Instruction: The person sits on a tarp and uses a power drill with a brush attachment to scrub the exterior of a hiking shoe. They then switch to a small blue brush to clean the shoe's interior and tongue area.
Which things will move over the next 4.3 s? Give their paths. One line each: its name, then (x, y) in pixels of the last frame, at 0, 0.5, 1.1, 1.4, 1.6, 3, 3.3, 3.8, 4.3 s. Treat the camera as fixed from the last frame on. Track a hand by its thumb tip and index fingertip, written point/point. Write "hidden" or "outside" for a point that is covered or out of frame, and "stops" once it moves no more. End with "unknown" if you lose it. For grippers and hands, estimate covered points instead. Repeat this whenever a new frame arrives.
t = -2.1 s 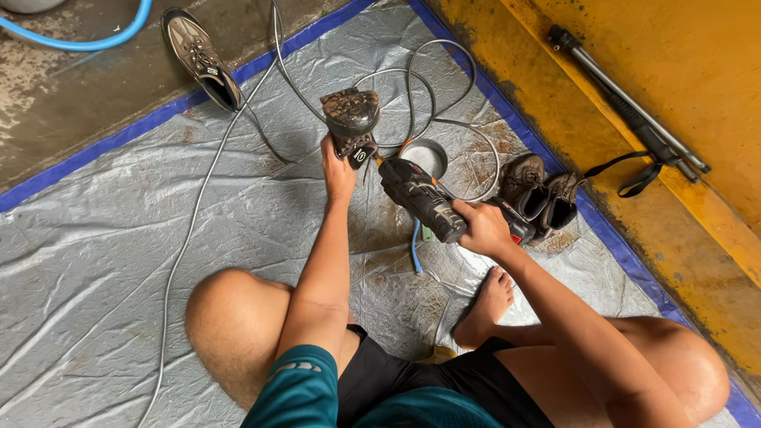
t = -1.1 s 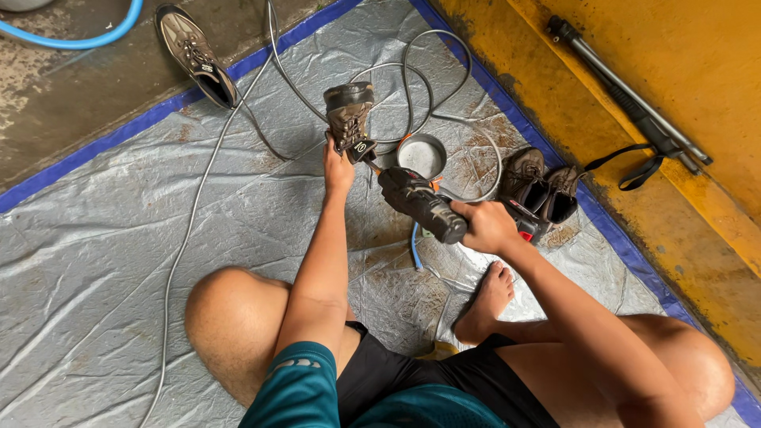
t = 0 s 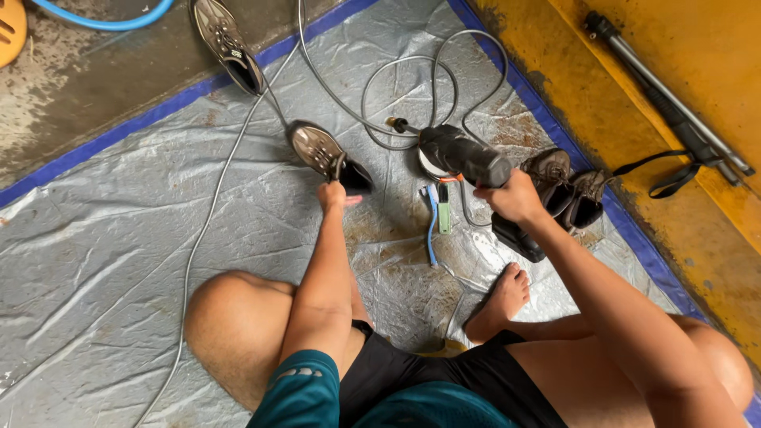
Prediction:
brown hiking shoe: (327, 157) (326, 124) (332, 118) (336, 131) (335, 133) (353, 152) (332, 142) (357, 175) (385, 182)
black cordless pressure washer gun: (473, 163) (468, 190) (470, 185) (501, 189) (497, 185) (481, 212) (488, 191) (489, 179) (430, 238)
left hand: (334, 181)/(335, 185) (332, 154)/(338, 160) (344, 142)/(347, 151) (346, 155)/(353, 157) (346, 160)/(349, 159) (356, 167)/(359, 177) (341, 167)/(344, 173) (359, 178)/(355, 188) (387, 192)/(374, 192)
right hand: (472, 185)/(482, 190) (478, 213)/(489, 215) (484, 204)/(495, 199) (526, 209)/(530, 189) (525, 211)/(516, 196) (499, 229)/(499, 213) (500, 218)/(514, 204) (492, 212)/(508, 200) (457, 244)/(443, 232)

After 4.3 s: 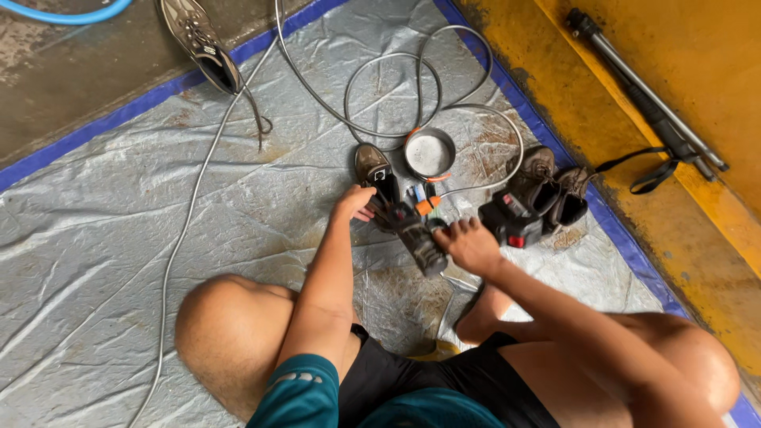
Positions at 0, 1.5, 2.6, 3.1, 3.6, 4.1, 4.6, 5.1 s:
brown hiking shoe: (376, 181) (359, 160) (359, 157) (350, 160) (350, 159) (354, 149) (362, 120) (365, 95)
black cordless pressure washer gun: (426, 238) (450, 201) (477, 197) (477, 198) (464, 201) (395, 224) (423, 184) (438, 181)
left hand: (378, 191)/(364, 192) (379, 173)/(358, 167) (366, 175)/(355, 174) (341, 152)/(339, 153) (349, 151)/(341, 152) (350, 170)/(344, 174) (352, 154)/(344, 145) (349, 135)/(340, 111)
right hand: (453, 243)/(438, 232) (468, 228)/(473, 211) (494, 228)/(507, 220) (499, 229)/(511, 220) (486, 231)/(488, 215) (418, 241)/(409, 228) (448, 215)/(444, 199) (462, 218)/(460, 194)

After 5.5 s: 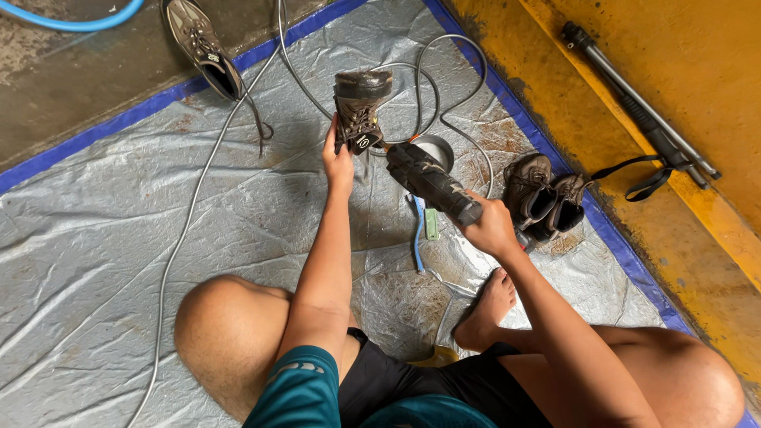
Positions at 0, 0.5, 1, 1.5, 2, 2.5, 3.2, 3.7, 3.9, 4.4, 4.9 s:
brown hiking shoe: (360, 112) (350, 120) (348, 126) (308, 117) (335, 146) (344, 176) (344, 170) (374, 167) (373, 171) (363, 172) (363, 168)
black cordless pressure washer gun: (438, 185) (455, 186) (464, 200) (470, 204) (501, 214) (493, 197) (464, 190) (462, 182) (467, 178) (482, 174) (468, 184)
left hand: (343, 141)/(333, 115) (340, 144)/(327, 120) (330, 150)/(323, 137) (304, 155)/(294, 148) (325, 178)/(317, 171) (338, 167)/(314, 151) (365, 173)/(347, 171) (368, 168)/(362, 162) (373, 166)/(364, 162) (352, 169)/(342, 164) (348, 167)/(336, 156)
right hand: (458, 222)/(456, 205) (474, 221)/(484, 210) (476, 232)/(486, 224) (484, 227)/(489, 222) (523, 244)/(535, 241) (511, 231)/(525, 222) (483, 217)/(491, 200) (484, 209)/(485, 189) (492, 206)/(491, 184) (509, 206)/(518, 186) (502, 215)/(495, 194)

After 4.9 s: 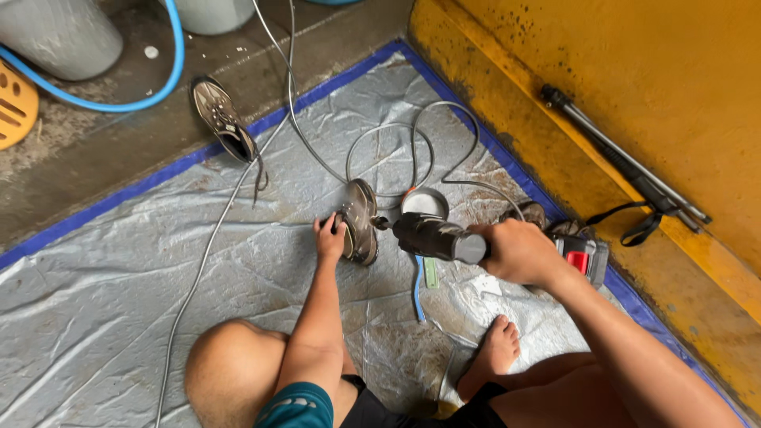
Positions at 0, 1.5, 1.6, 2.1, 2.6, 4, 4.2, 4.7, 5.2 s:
brown hiking shoe: (358, 221) (339, 205) (339, 207) (338, 206) (354, 217) (361, 218) (357, 219) stops
black cordless pressure washer gun: (444, 239) (444, 260) (445, 260) (437, 252) (440, 258) (441, 248) (443, 253) (447, 268) (445, 265)
left hand: (344, 221)/(333, 210) (347, 213)/(328, 210) (346, 213)/(328, 210) (349, 215)/(328, 211) (339, 235)/(332, 217) (347, 228)/(345, 198) (349, 225)/(347, 199) (359, 220)/(365, 218) (350, 218)/(338, 237)
right hand: (476, 268)/(470, 247) (489, 284)/(467, 259) (493, 283)/(470, 258) (474, 272)/(458, 251) (483, 280)/(458, 254) (483, 273)/(462, 246) (483, 276)/(463, 251) (497, 290)/(468, 261) (493, 289)/(468, 260)

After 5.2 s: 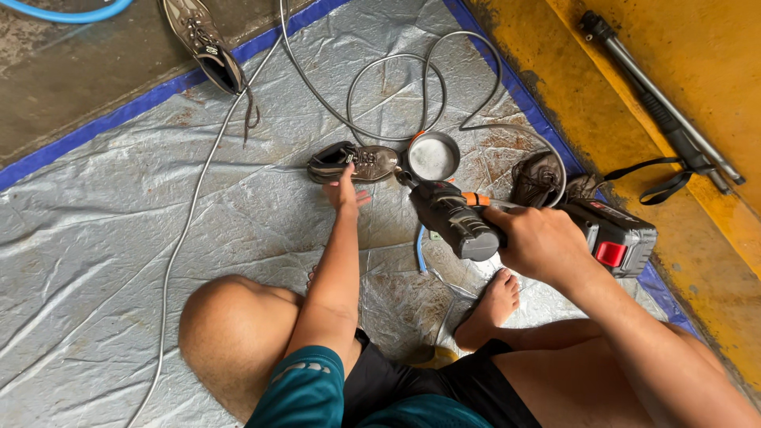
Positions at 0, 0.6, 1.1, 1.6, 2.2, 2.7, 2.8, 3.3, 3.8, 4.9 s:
black cordless pressure washer gun: (458, 220) (478, 200) (453, 217) (447, 234) (443, 219) (444, 209) (445, 207) (445, 202) (434, 207) (458, 189)
left hand: (351, 161)/(337, 181) (335, 149)/(317, 145) (352, 152)/(343, 125) (331, 147)/(331, 131) (331, 145)/(310, 119) (331, 148)/(320, 129) (331, 148)/(318, 131) (338, 151)/(329, 135) (336, 151)/(329, 134) (358, 138)/(340, 128)
right hand: (510, 248)/(483, 216) (512, 234)/(508, 198) (494, 246)/(474, 213) (503, 258)/(473, 227) (497, 240)/(472, 217) (495, 243)/(471, 212) (497, 239)/(472, 208) (495, 235)/(473, 202) (488, 241)/(463, 205) (505, 230)/(489, 192)

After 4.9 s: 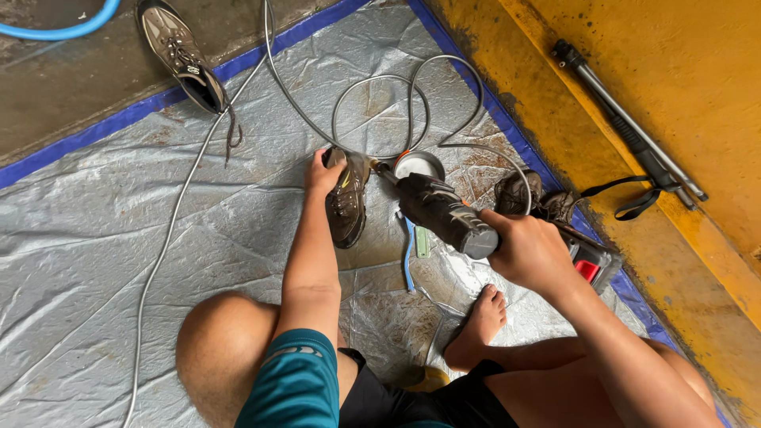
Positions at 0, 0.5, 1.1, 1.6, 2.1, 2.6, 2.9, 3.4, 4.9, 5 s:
brown hiking shoe: (346, 196) (357, 148) (339, 171) (336, 179) (329, 172) (331, 167) (331, 170) (329, 172) (326, 179) (327, 179)
black cordless pressure washer gun: (448, 215) (466, 214) (456, 233) (458, 230) (444, 253) (432, 265) (425, 262) (426, 256) (418, 251) (416, 249)
left hand: (344, 160)/(326, 150) (339, 160)/(346, 138) (363, 193)/(335, 195) (327, 186)/(329, 204) (310, 169)/(322, 191) (313, 169)/(321, 188) (319, 171)/(327, 189) (321, 175)/(319, 191) (314, 186)/(306, 201) (314, 187)/(306, 203)
right hand: (496, 256)/(478, 218) (506, 254)/(499, 212) (498, 265)/(482, 230) (507, 269)/(485, 229) (508, 290)/(473, 251) (492, 296)/(459, 262) (481, 294)/(455, 261) (478, 284)/(458, 257) (463, 274)/(447, 250) (462, 274)/(445, 252)

